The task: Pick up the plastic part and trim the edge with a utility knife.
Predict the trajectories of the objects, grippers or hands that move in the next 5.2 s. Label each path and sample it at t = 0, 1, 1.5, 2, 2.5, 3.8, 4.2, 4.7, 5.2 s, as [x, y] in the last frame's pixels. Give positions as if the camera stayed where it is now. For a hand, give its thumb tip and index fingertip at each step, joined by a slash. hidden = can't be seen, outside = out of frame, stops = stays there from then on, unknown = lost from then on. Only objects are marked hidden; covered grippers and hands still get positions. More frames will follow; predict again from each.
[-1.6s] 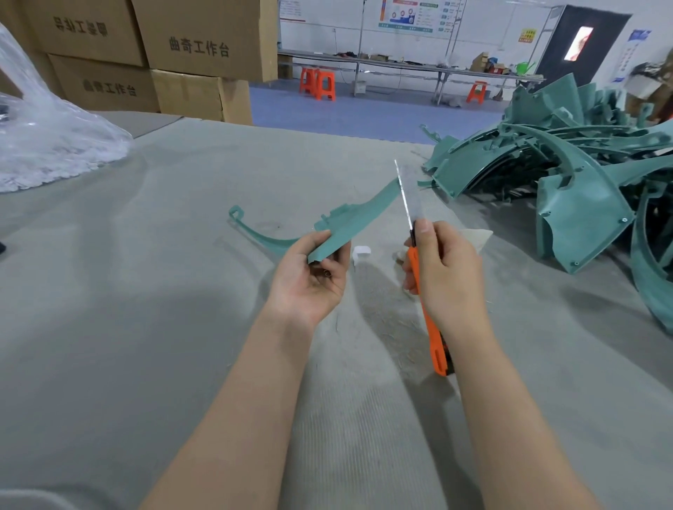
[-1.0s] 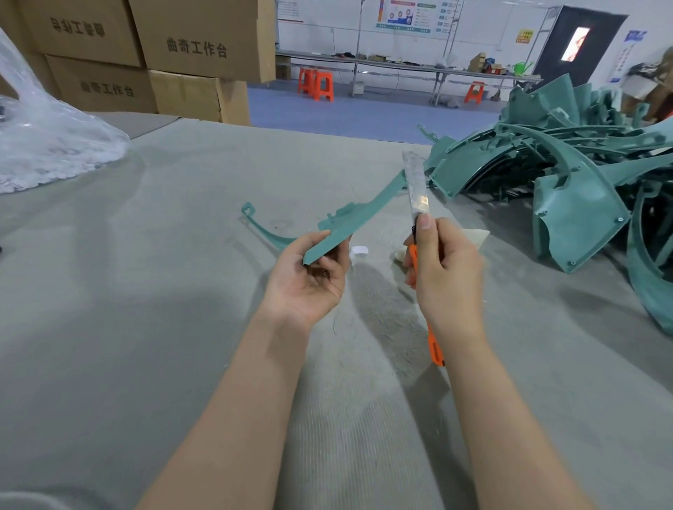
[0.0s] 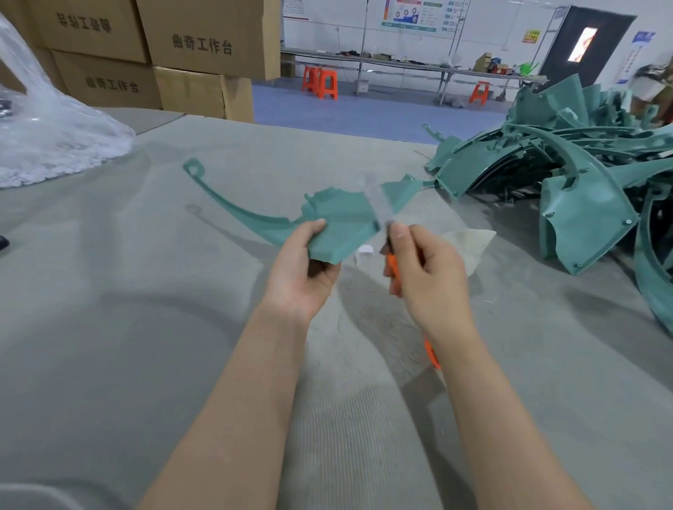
curved teal plastic part: [321, 219] [349, 218] [313, 208] [336, 212] [325, 215] [309, 217] [304, 239] [312, 237] [318, 238]
orange utility knife: [400, 279] [486, 290] [417, 296] [429, 292] [444, 278] [390, 277] [389, 279] [395, 277] [422, 270]
left hand: [330, 225]/[330, 223] [362, 226]/[372, 220] [332, 212]/[340, 206] [338, 212]/[350, 206] [328, 217]/[331, 203] [324, 219]/[346, 210] [328, 220]/[361, 211] [334, 225]/[362, 217] [335, 234]/[365, 221]
right hand: [393, 223]/[383, 258] [463, 232]/[486, 253] [381, 241]/[395, 237] [403, 241]/[408, 227] [445, 222]/[432, 238] [353, 248]/[380, 277] [347, 254]/[380, 284] [356, 250]/[378, 273] [386, 238]/[408, 275]

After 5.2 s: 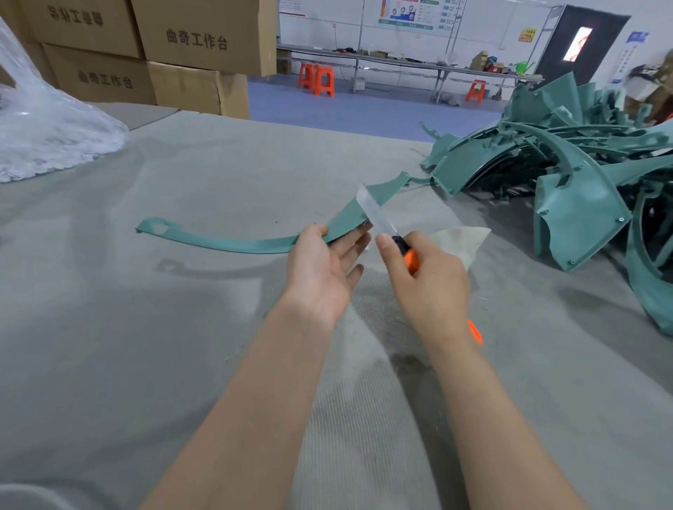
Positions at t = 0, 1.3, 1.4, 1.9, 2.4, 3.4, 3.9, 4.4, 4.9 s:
curved teal plastic part: [313, 234] [311, 234] [311, 234] [310, 234] [310, 233] [314, 231] [314, 228] [298, 232] [310, 230]
orange utility knife: [417, 267] [395, 274] [395, 275] [394, 276] [396, 275] [417, 269] [455, 262] [395, 276] [420, 269]
left hand: [331, 230]/[360, 217] [337, 226]/[360, 215] [337, 224]/[360, 214] [337, 224]/[359, 217] [335, 227]/[356, 215] [333, 231]/[357, 220] [330, 231]/[341, 224] [314, 231]/[337, 220] [328, 231]/[339, 226]
right hand: [381, 234]/[404, 271] [356, 249]/[380, 277] [355, 249]/[381, 278] [354, 249]/[377, 275] [357, 248]/[380, 274] [379, 233]/[403, 272] [427, 221]/[443, 266] [351, 248]/[383, 283] [382, 234]/[406, 274]

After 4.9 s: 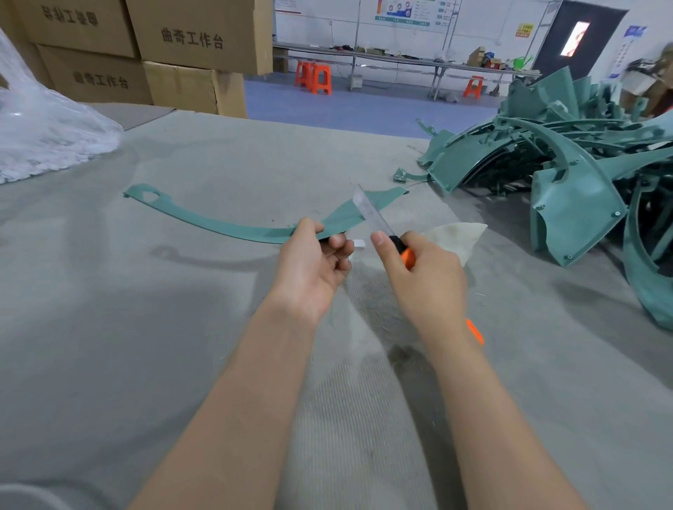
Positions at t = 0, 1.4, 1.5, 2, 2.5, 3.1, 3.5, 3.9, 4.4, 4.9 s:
curved teal plastic part: [305, 227] [298, 226] [292, 228] [299, 225] [301, 226] [299, 219] [301, 216] [304, 211] [329, 202] [321, 225]
orange utility knife: [415, 265] [416, 261] [397, 267] [391, 271] [415, 265] [416, 262] [400, 270] [451, 260] [444, 272] [427, 257]
left hand: [323, 228]/[334, 223] [314, 227]/[320, 223] [310, 227]/[320, 224] [318, 226]/[323, 228] [320, 228]/[333, 225] [308, 223]/[319, 224] [314, 221]/[325, 224] [309, 218]/[321, 225] [332, 204]/[337, 210] [334, 223]/[340, 218]
right hand: [377, 230]/[401, 271] [382, 225]/[406, 270] [355, 235]/[389, 275] [348, 243]/[381, 277] [379, 229]/[402, 271] [380, 227]/[405, 271] [359, 238]/[389, 275] [426, 222]/[439, 269] [411, 229]/[423, 240] [421, 202]/[406, 247]

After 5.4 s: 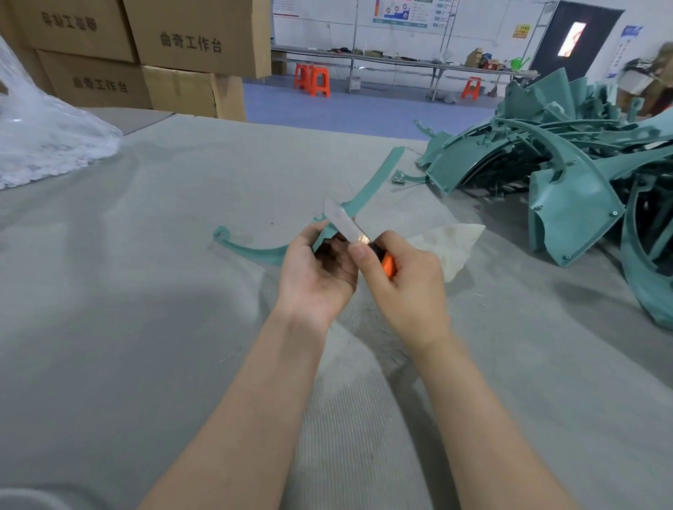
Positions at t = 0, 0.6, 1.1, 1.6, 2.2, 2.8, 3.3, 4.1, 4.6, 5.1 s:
curved teal plastic part: [328, 223] [321, 227] [290, 231] [304, 244] [301, 244] [284, 240] [293, 223] [318, 222] [310, 223] [309, 227]
orange utility knife: [392, 271] [398, 273] [380, 278] [385, 274] [388, 272] [401, 258] [409, 257] [421, 250] [404, 261] [393, 266]
left hand: [336, 223]/[348, 218] [333, 226]/[341, 219] [321, 222]/[329, 213] [332, 232]/[345, 216] [328, 240]/[342, 221] [316, 230]/[327, 224] [331, 226]/[327, 213] [309, 177]/[310, 194] [300, 176]/[302, 209] [298, 186]/[293, 202]
right hand: [355, 243]/[378, 272] [363, 238]/[386, 272] [333, 257]/[373, 283] [339, 252]/[376, 276] [348, 253]/[375, 266] [365, 236]/[377, 217] [374, 230]/[371, 228] [392, 225]/[395, 241] [380, 216]/[395, 262] [367, 226]/[391, 272]

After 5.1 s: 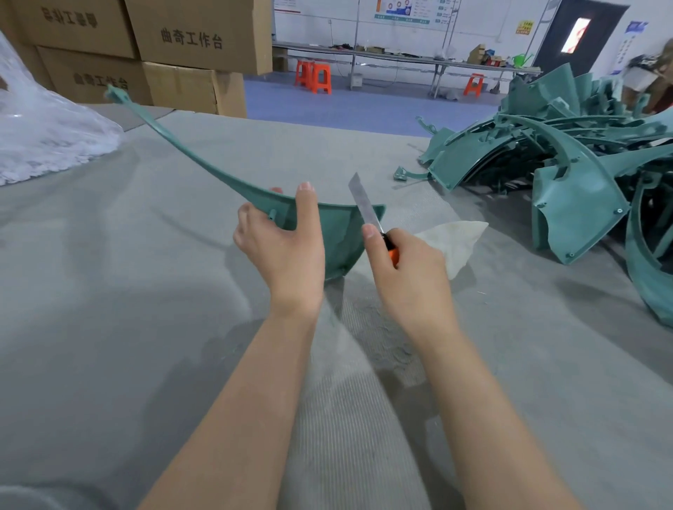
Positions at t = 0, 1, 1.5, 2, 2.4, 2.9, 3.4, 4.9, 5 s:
curved teal plastic part: [310, 223] [292, 212] [293, 211] [298, 215] [298, 213] [316, 218] [321, 221] [309, 213] [308, 215]
orange utility knife: [395, 263] [387, 273] [390, 277] [404, 288] [413, 289] [397, 261] [412, 270] [422, 298] [411, 297]
left hand: [300, 181]/[294, 198] [300, 182]/[284, 191] [306, 182]/[285, 190] [316, 186]/[293, 189] [310, 183]/[290, 187] [307, 179]/[305, 198] [318, 180]/[311, 203] [335, 186]/[305, 191] [337, 187]/[305, 191]
right hand: [369, 223]/[393, 269] [360, 228]/[387, 273] [360, 221]/[376, 271] [376, 224]/[393, 275] [390, 218]/[402, 267] [371, 219]/[389, 266] [391, 217]/[407, 266] [399, 224]/[403, 268] [384, 222]/[390, 268]

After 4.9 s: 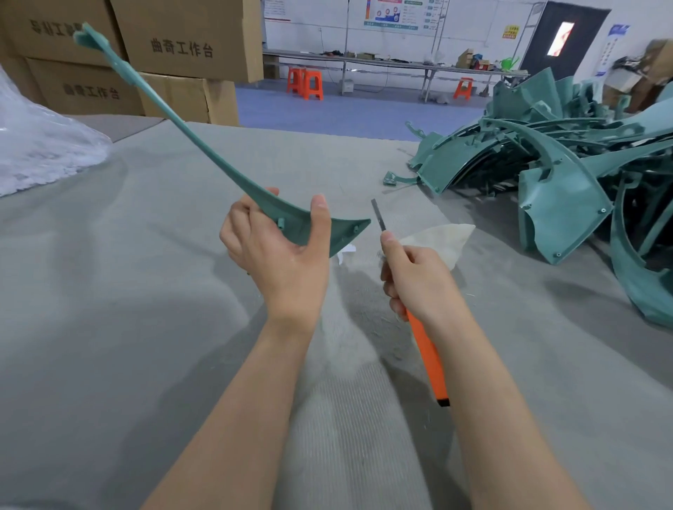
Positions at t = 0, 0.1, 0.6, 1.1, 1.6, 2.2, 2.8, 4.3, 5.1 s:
orange utility knife: [410, 303] [399, 302] [402, 311] [386, 302] [395, 306] [395, 303] [389, 304] [386, 299] [407, 310]
left hand: [319, 195]/[291, 199] [322, 196]/[291, 200] [325, 199]/[295, 204] [310, 193]/[284, 204] [318, 197]/[292, 203] [311, 194]/[286, 203] [319, 196]/[291, 202] [304, 187]/[285, 204] [313, 193]/[288, 208]
right hand: [385, 230]/[390, 273] [371, 228]/[378, 274] [372, 243]/[378, 284] [354, 231]/[365, 278] [366, 238]/[375, 281] [368, 230]/[373, 277] [359, 233]/[368, 279] [357, 230]/[364, 278] [383, 242]/[387, 283]

